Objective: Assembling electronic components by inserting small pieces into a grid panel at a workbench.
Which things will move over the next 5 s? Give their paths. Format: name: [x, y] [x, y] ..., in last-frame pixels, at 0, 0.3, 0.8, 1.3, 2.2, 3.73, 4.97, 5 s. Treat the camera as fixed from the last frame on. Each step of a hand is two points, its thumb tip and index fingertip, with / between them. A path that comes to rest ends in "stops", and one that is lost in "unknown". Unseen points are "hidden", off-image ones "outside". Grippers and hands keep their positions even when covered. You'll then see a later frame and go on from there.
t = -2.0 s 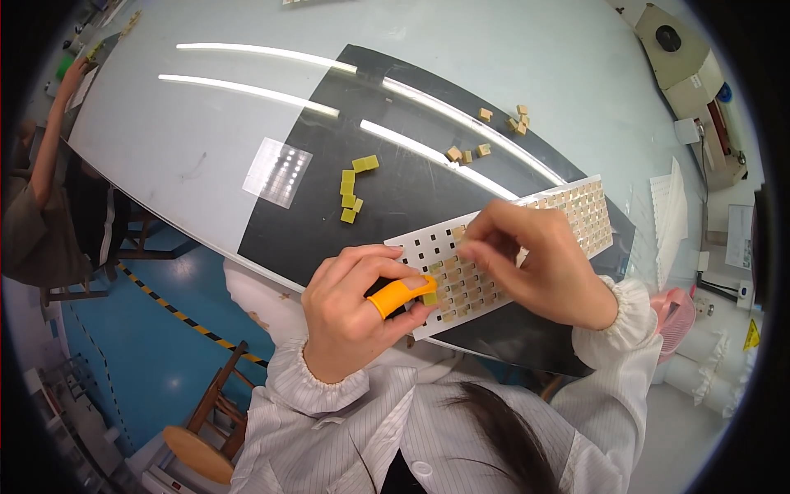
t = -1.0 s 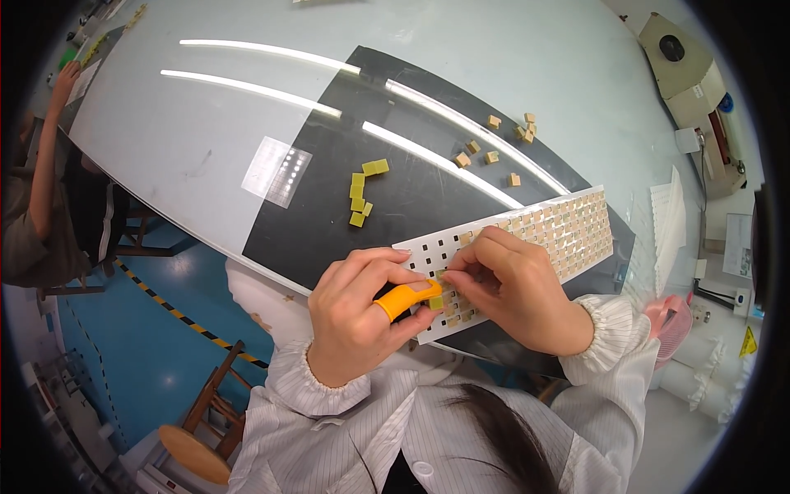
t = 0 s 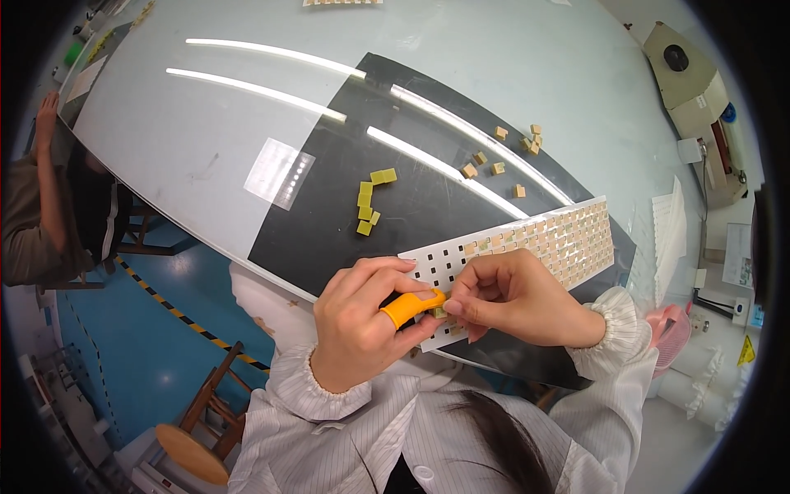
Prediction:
right hand: [449, 309]/[455, 313] [449, 310]/[457, 314] [445, 321]/[455, 300] [456, 296]/[465, 284] [470, 285]/[479, 273] [442, 312]/[456, 315] [468, 334]/[479, 319] [469, 334]/[481, 321]

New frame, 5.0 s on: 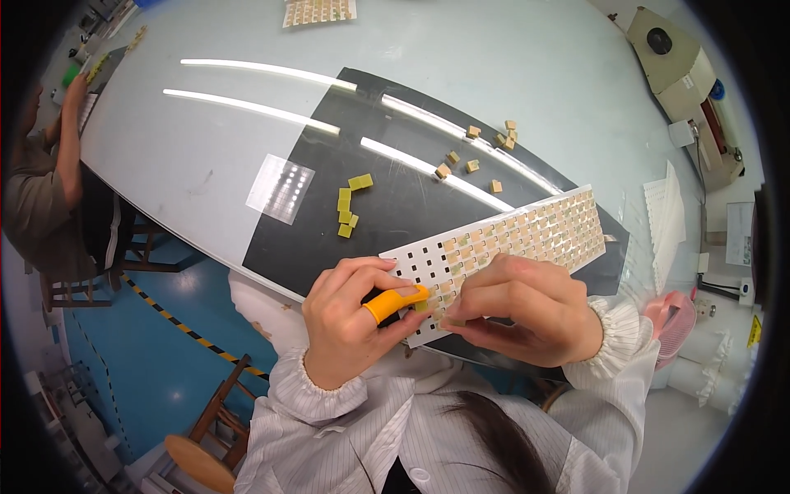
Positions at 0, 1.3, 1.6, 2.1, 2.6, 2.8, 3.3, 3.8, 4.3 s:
right hand: [452, 325]/[458, 309] [451, 296]/[448, 278] [449, 300]/[448, 285] [449, 300]/[456, 291] [437, 308]/[443, 308] [438, 307]/[442, 307] [438, 307]/[444, 306] [435, 306]/[445, 285] [438, 313]/[435, 295]

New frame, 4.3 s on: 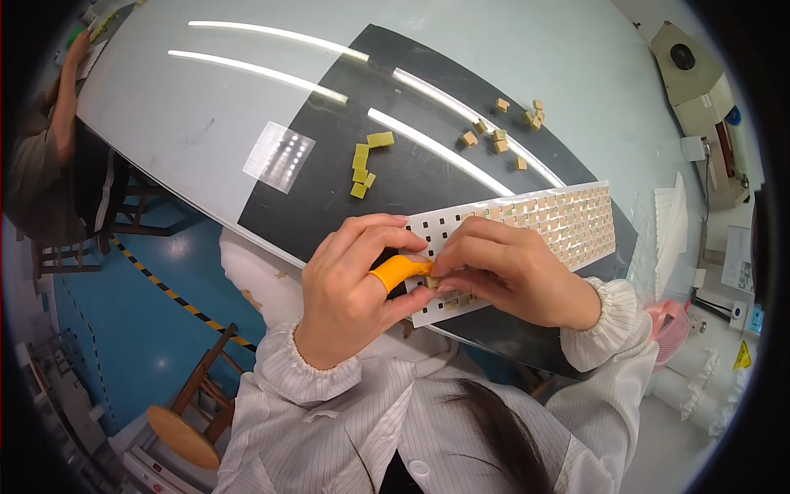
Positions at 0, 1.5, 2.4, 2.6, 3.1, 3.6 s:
white grid sheet of small tan pieces: [513, 243] [512, 240] [521, 230] stops
left hand: [420, 286]/[412, 263] [419, 297]/[411, 270] [434, 300]/[427, 273] stops
right hand: [447, 292]/[446, 272] [454, 294]/[460, 273] [464, 285]/[473, 271] [466, 280]/[473, 266] [453, 285]/[453, 291] [452, 288]/[454, 293]

